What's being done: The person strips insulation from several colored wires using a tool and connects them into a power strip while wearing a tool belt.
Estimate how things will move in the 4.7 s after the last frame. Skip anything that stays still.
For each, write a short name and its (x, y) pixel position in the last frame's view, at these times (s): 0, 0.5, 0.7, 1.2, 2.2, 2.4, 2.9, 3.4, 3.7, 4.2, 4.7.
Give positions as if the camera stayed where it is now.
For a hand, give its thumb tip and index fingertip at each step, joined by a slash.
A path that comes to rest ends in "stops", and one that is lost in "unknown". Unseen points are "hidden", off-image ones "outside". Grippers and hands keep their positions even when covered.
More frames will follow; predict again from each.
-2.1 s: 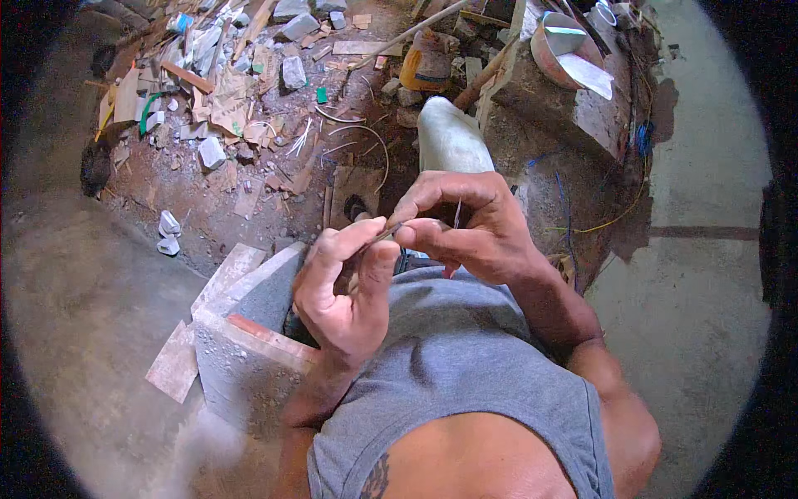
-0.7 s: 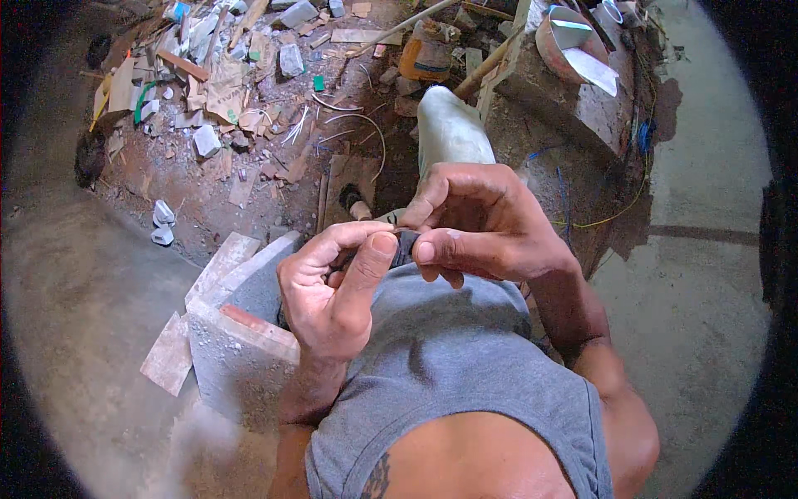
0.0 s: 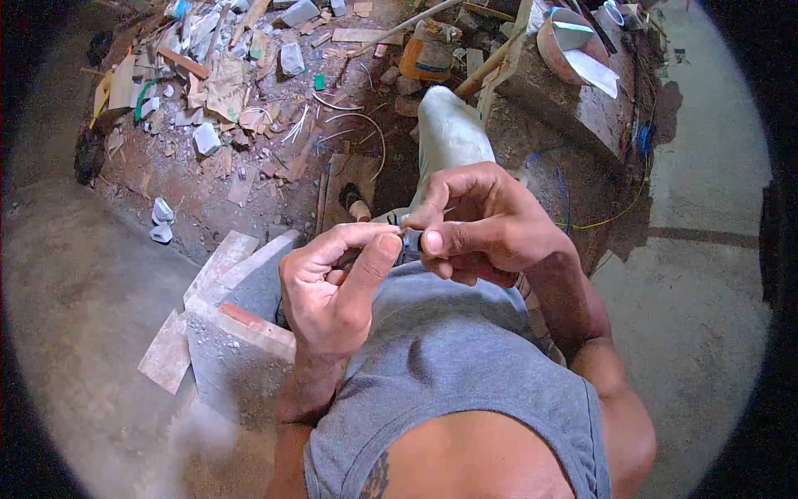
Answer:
red utility knife: (444, 237) (459, 246) hidden hidden hidden hidden (422, 179) (437, 224) (442, 214) (448, 223) (450, 222)
short black-insulated copper wire: (404, 228) (393, 214) (394, 216) (371, 185) (380, 177) (390, 187) (366, 193) (373, 214) (374, 198) (381, 203) (383, 207)
left hand: (385, 235)/(389, 229) (375, 220)/(379, 215) (379, 221)/(382, 220) (369, 186)/(372, 188) (380, 181)/(367, 170) (384, 190)/(370, 180) (353, 189)/(367, 191) (357, 203)/(361, 197) (352, 187)/(360, 179) (353, 192)/(362, 183) (363, 205)/(370, 198)
right hand: (428, 236)/(421, 230) (406, 222)/(413, 215) (404, 216)/(403, 211) (421, 184)/(411, 181) (391, 173)/(391, 169) (402, 184)/(401, 178) (377, 173)/(376, 159) (392, 227)/(396, 215) (400, 206)/(398, 193) (407, 209)/(404, 196) (406, 211)/(406, 202)

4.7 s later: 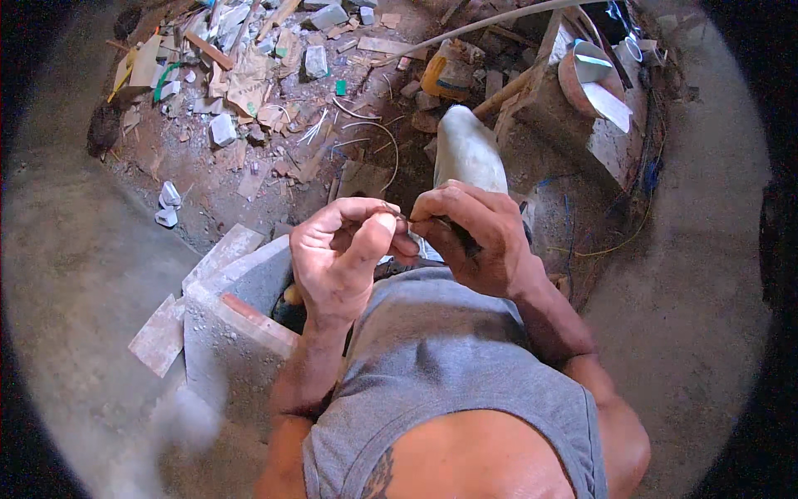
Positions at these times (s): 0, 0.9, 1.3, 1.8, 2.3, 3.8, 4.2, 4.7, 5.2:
red utility knife: (464, 238) (462, 237) (453, 241) (449, 240) (430, 251) (464, 246) (460, 242) (465, 235) (500, 241)
short black-insulated copper wire: (403, 217) (400, 220) (394, 225) (389, 219) (397, 190) (439, 206) hidden hidden hidden
left hand: (384, 213)/(391, 207) (379, 204)/(390, 204) (375, 209)/(380, 202) (377, 213)/(375, 200) (398, 229)/(391, 225) (413, 229)/(403, 237) (416, 238)/(404, 244) (429, 209)/(420, 205) (393, 198)/(397, 194)
right hand: (423, 223)/(425, 215) (416, 229)/(421, 221) (411, 235)/(412, 224) (407, 233)/(410, 227) (424, 203)/(418, 203) (427, 218)/(418, 211) (489, 147)/(470, 150) (437, 180)/(429, 179) (545, 217)/(548, 216)

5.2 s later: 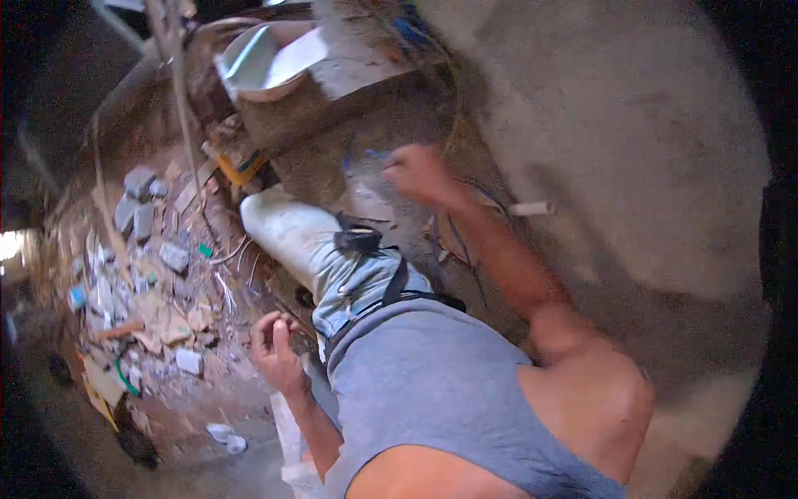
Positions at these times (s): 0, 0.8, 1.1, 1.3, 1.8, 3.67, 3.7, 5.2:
red utility knife: (357, 259) (402, 206) (375, 217) (351, 227) (284, 303) (330, 277) (330, 278) (311, 349)
longer blue wire: (377, 156) (356, 149) (290, 250) (256, 263) (241, 293) (251, 329) (251, 330) (263, 368)
left hand: (278, 318)/(278, 312) (278, 301)/(276, 297) (282, 267)/(261, 246) (269, 290)/(265, 288) (263, 310)/(275, 301) (284, 358)/(291, 349) (285, 359)/(291, 351) (284, 363)/(285, 355)
right hand: (388, 171)/(392, 164) (363, 161)/(365, 163) (323, 222)/(326, 219) (286, 204)/(292, 186) (280, 302)/(273, 296) (245, 267)/(253, 271) (242, 263)/(249, 268) (267, 345)/(275, 345)

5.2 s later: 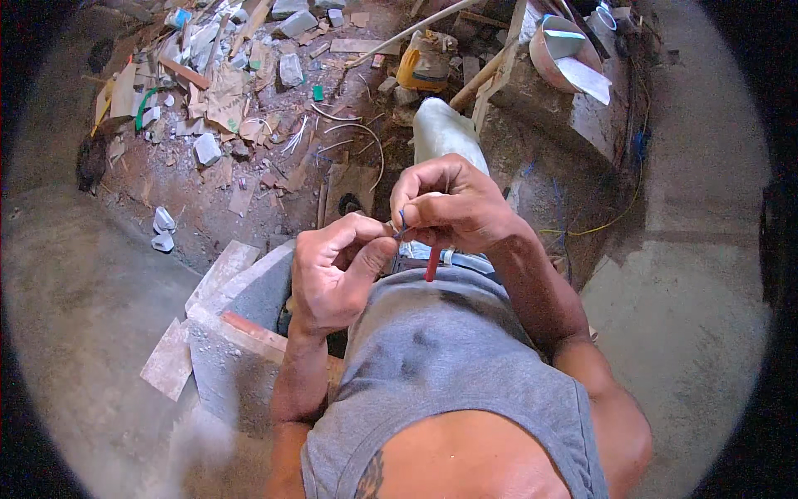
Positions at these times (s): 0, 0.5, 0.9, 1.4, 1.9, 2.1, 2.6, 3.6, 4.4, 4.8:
red utility knife: (435, 256) (436, 218) (416, 229) (520, 156) (474, 205) (462, 199) (422, 218) (425, 217) (428, 229) (419, 209)
longer blue wire: (400, 228) (367, 186) (397, 183) (509, 140) (422, 166) (425, 185) (403, 175) (380, 164) (383, 185) (358, 148)
left hand: (394, 241)/(394, 235) (365, 202)/(372, 203) (393, 207)/(393, 222) (353, 241)/(365, 258) (384, 183)/(376, 191) (368, 193)/(361, 192) (394, 186)/(398, 203) (366, 185)/(371, 232) (357, 211)/(360, 265) (375, 202)/(389, 194)
right hand: (402, 213)/(400, 220) (402, 165)/(391, 151) (411, 132)/(405, 141) (553, 68)/(544, 72) (511, 97)/(502, 106) (471, 103)/(471, 116) (418, 117)/(420, 128) (399, 118)/(392, 127) (401, 105)/(394, 114) (466, 101)/(456, 94)

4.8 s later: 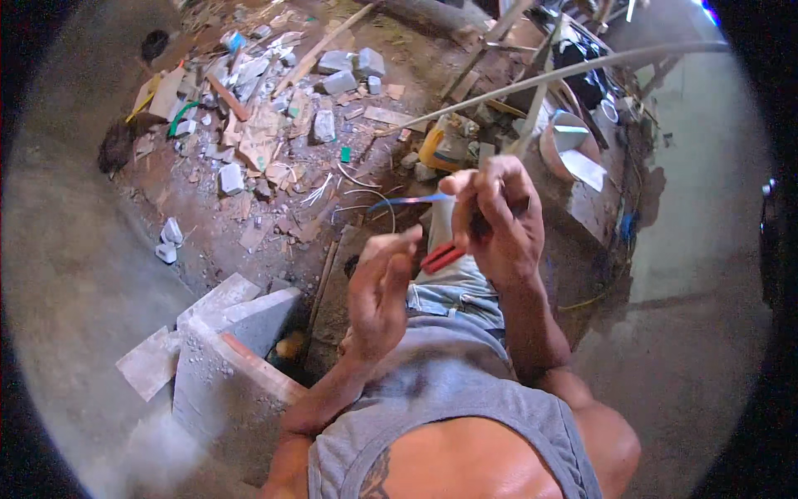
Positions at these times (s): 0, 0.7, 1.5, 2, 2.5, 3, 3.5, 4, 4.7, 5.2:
red utility knife: (449, 253) (469, 303) (422, 270) (462, 250) (423, 278) (421, 276) (420, 272) (419, 263) (425, 267) (428, 270)
longer blue wire: (411, 201) (364, 211) (419, 242) (418, 251) (414, 251) (418, 251) (411, 257) (402, 258) (357, 253) (360, 243)
left hand: (408, 249)/(417, 246) (376, 221)/(389, 230) (398, 257)/(405, 279) (398, 273)/(400, 302) (395, 269)/(396, 284) (400, 272)/(396, 279) (400, 283)/(398, 287) (394, 291)/(390, 296) (363, 270)/(381, 282) (362, 245)/(368, 247)
right hand: (493, 178)/(485, 173) (463, 258)/(457, 240) (422, 269)/(403, 255) (452, 233)/(433, 224) (420, 281)/(415, 273) (420, 275)/(417, 275) (419, 272)/(414, 268) (408, 258)/(406, 262) (405, 276)/(412, 257) (395, 272)/(396, 261)

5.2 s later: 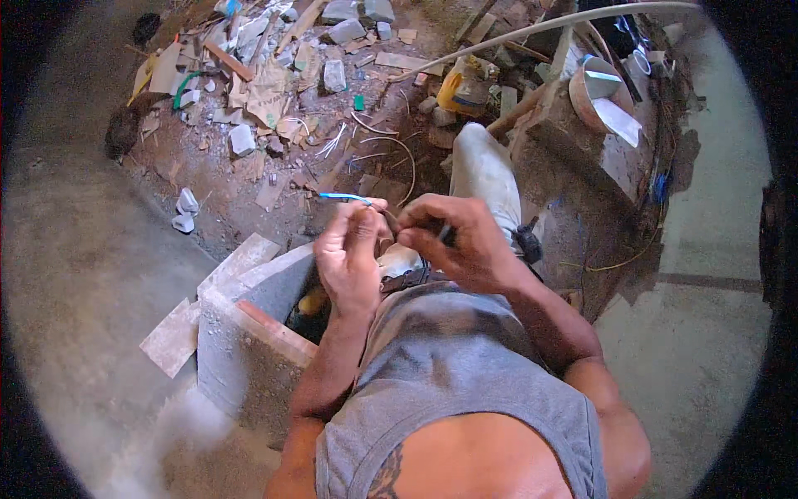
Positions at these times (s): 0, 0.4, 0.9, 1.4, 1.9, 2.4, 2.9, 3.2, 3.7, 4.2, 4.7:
red utility knife: (445, 232) (508, 217) (567, 264) (552, 250) (541, 239) (516, 235) (464, 221) (457, 216) (457, 222) (534, 213) (484, 255)
longer blue wire: (368, 203) (430, 178) hidden hidden hidden hidden hidden hidden hidden hidden hidden
short blue wire: hidden hidden hidden (539, 200) (548, 187) (476, 177) (449, 183) (456, 188) (456, 202) (430, 229) (442, 224)
left hand: (369, 205)/(377, 206) (238, 211)/(240, 208) (308, 214)/(301, 205) (361, 212)/(357, 203) (377, 226)/(373, 217) (471, 191)/(475, 205) (435, 192)/(434, 211) (435, 202)/(433, 219) (440, 223)/(432, 234) (415, 247)/(412, 268) (426, 242)/(424, 264)
right hand: (407, 235)/(409, 222) (468, 205)/(468, 204) (561, 230)/(561, 225) (538, 208)/(541, 209) (548, 186)/(556, 180) (506, 179)/(501, 160) (464, 199)/(453, 182) (453, 220)/(443, 202) (463, 216)/(448, 208) (523, 151)/(507, 138) (453, 201)/(444, 206)

